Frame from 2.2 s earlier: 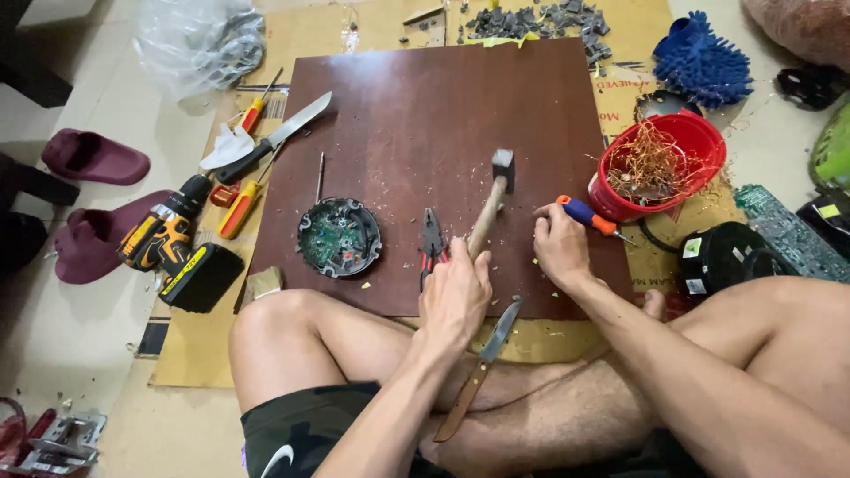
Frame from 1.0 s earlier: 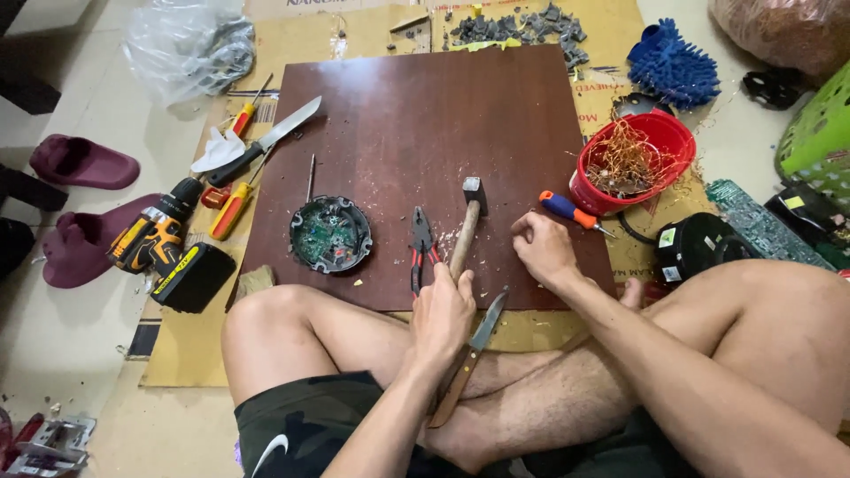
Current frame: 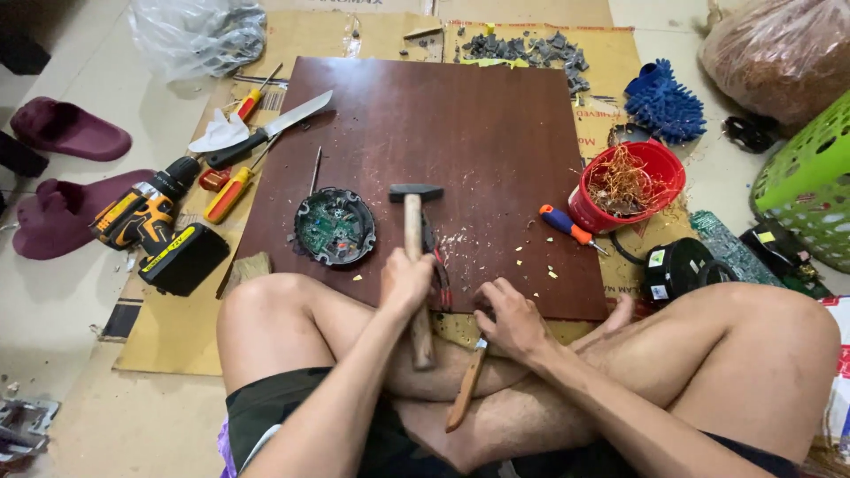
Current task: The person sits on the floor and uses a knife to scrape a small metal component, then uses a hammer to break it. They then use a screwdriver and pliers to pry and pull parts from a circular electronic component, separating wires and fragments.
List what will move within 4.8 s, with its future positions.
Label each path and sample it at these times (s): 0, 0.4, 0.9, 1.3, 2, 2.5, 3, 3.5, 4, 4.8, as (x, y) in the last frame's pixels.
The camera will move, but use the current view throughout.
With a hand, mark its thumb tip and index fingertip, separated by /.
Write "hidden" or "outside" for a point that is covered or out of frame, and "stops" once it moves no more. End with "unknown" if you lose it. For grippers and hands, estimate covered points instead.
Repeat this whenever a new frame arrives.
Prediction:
wooden-handled hammer: (414, 255) (402, 197) (398, 190) (373, 192) stops
round black motor housing with green circuit board: (335, 228) (335, 228) (335, 228) (298, 205) (303, 204) (477, 238) (533, 244) (522, 244) (524, 250) (485, 210)
small wooden-handled knife: (474, 361) (512, 313) (556, 263) (558, 260) (537, 269) stops
red and black pliers: (433, 259) (433, 259) (422, 225) (385, 212) stops
thin blue-handled screwdriver: (315, 185) (315, 185) (315, 185) (315, 185) (315, 185) (315, 185) (291, 192) (455, 287) (459, 288) (419, 268)
left hand: (430, 261)/(419, 265) (409, 210)/(396, 186) (424, 243)/(425, 227) (407, 243)/(394, 213) (287, 220)/(266, 222) (451, 224)/(443, 233) (303, 217)/(286, 208) (450, 309)/(458, 294) (450, 299)/(461, 303) (405, 275)/(416, 265)
right hand: (479, 316)/(478, 298) (519, 271)/(514, 253) (543, 234)/(538, 224) (557, 219)/(555, 199) (536, 230)/(535, 209) (476, 220)/(477, 218) (540, 224)/(559, 225) (533, 215)/(529, 204) (532, 218)/(532, 216) (478, 228)/(479, 173)

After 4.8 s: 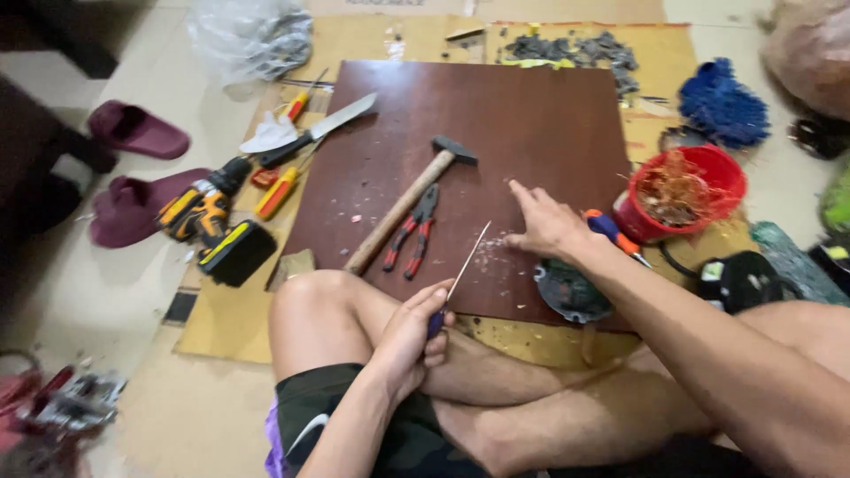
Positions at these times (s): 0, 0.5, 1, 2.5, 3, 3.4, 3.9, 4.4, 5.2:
thin blue-handled screwdriver: (454, 285) (448, 309) (460, 267) (500, 296) stops
left hand: (439, 291)/(450, 280) (438, 318)/(452, 323) (472, 276)/(449, 260) (374, 237)/(397, 246) (430, 246)/(440, 254) (439, 256)/(445, 260) (435, 263)/(443, 268) (428, 260)/(439, 266) (428, 261)/(440, 267)
right hand: (514, 241)/(515, 184) (266, 222)/(247, 228) (353, 225)/(331, 243) (537, 140)/(532, 155) (574, 196)/(567, 207) (573, 245)/(579, 217) (587, 205)/(597, 184) (544, 223)/(559, 219) (555, 176)/(553, 185)

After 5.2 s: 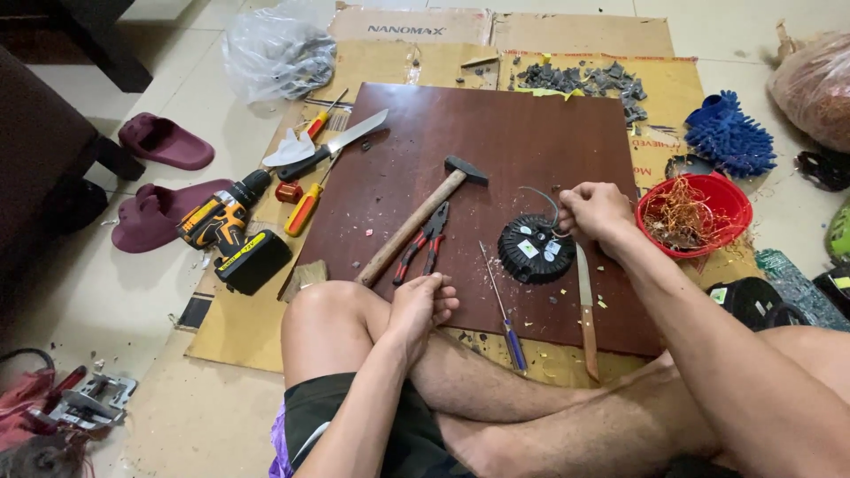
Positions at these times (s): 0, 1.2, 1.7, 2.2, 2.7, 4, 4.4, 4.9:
left hand: (436, 275)/(448, 282) (537, 237)/(541, 240) (514, 230)/(517, 230) (510, 221)/(518, 234) (529, 239)/(529, 243) (513, 250)/(511, 260) (436, 233)/(438, 241) (502, 271)/(500, 259)
right hand: (562, 197)/(560, 207) (549, 244)/(548, 232) (544, 248)/(539, 238) (554, 255)/(549, 243) (544, 231)/(546, 231) (555, 274)/(534, 245) (536, 262)/(527, 261) (518, 275)/(513, 268)

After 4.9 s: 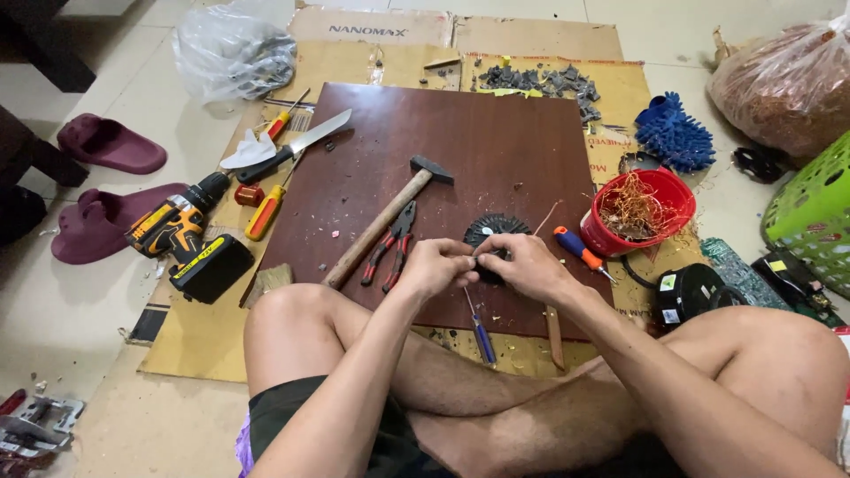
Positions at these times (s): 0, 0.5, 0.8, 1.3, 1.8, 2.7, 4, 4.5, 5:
round black motor housing with green circuit board: (498, 247) (502, 248) (503, 247) (501, 247) (501, 247) (508, 238) (524, 262) (518, 270) (507, 270)
thin blue-handled screwdriver: (473, 309) (473, 309) (473, 309) (473, 309) (473, 309) (473, 309) (457, 308) (454, 302) (449, 305)
left hand: (469, 262)/(467, 252) (471, 261)/(467, 250) (479, 261)/(480, 265) (442, 216)/(448, 222) (308, 219)/(265, 188) (410, 223)/(414, 241) (459, 316)/(457, 319) (453, 306)/(453, 316) (438, 320)/(449, 316)
right hand: (483, 265)/(479, 259) (490, 267)/(484, 261) (495, 263)/(490, 257) (515, 261)/(511, 253) (528, 223)/(541, 215) (494, 224)/(510, 230) (536, 248)/(563, 248) (537, 231)/(541, 239) (514, 231)/(511, 236)

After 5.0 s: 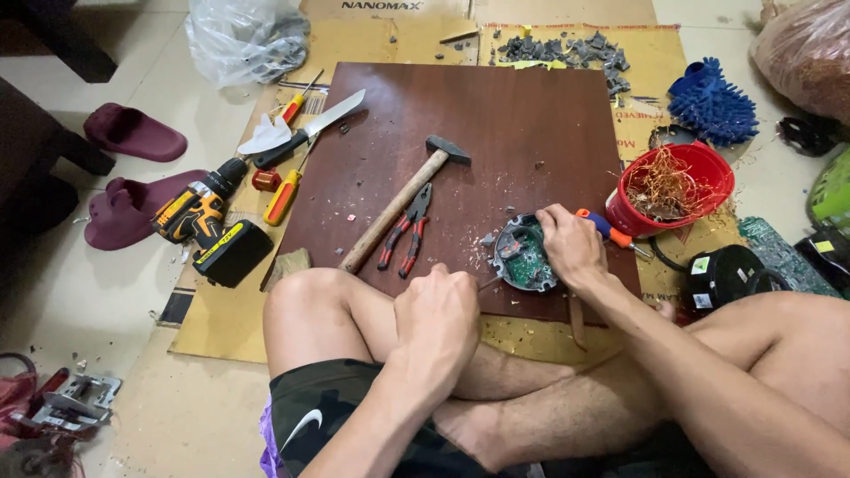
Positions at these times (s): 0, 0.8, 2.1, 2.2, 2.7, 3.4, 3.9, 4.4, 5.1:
round black motor housing with green circuit board: (529, 254) (523, 259) (529, 264) (528, 263) (528, 262) (530, 273) (530, 272) (534, 272) (567, 261)
thin blue-handled screwdriver: (467, 292) (462, 303) (461, 314) (459, 311) (439, 297) (445, 302) (453, 296) (465, 288) (489, 275)
left hand: (456, 308)/(467, 303) (465, 307)/(458, 312) (456, 322)/(458, 319) (454, 318)/(456, 316) (432, 305)/(440, 299) (438, 311)/(435, 316) (444, 310)/(445, 308) (458, 297)/(460, 303) (482, 290)/(495, 286)
right hand: (537, 213)/(534, 218) (524, 219)/(524, 221) (539, 224)/(533, 228) (539, 223)/(534, 228) (540, 221)/(535, 229) (527, 230)/(522, 238) (522, 230)/(519, 239) (523, 229)/(522, 238) (559, 220)/(554, 227)

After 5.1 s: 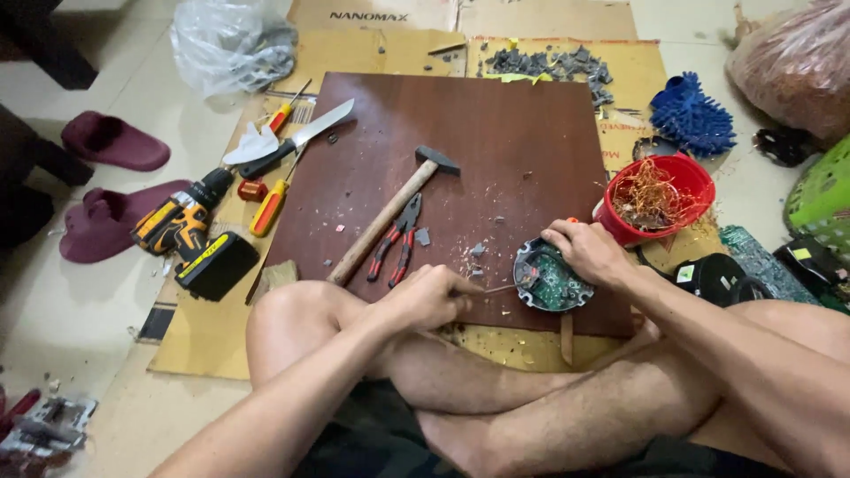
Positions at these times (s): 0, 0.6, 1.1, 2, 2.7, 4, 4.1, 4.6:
round black motor housing with green circuit board: (552, 275) (552, 276) (547, 288) (541, 291) stops
thin blue-handled screwdriver: (474, 292) (462, 298) (486, 324) (484, 310) (471, 321) (488, 334) stops
left hand: (467, 307)/(481, 303) (455, 299)/(466, 291) (476, 337)/(491, 325) (475, 325)/(488, 317) (461, 325)/(476, 336) (482, 347)/(491, 330) (481, 339)/(484, 326) (484, 353)/(492, 339)
right hand: (544, 233)/(539, 241) (541, 235)/(536, 241) (543, 247)/(543, 257) (543, 249)/(543, 261) (545, 258)/(540, 265) (555, 253)/(552, 264) (547, 255)/(545, 262) (531, 259)/(554, 265)

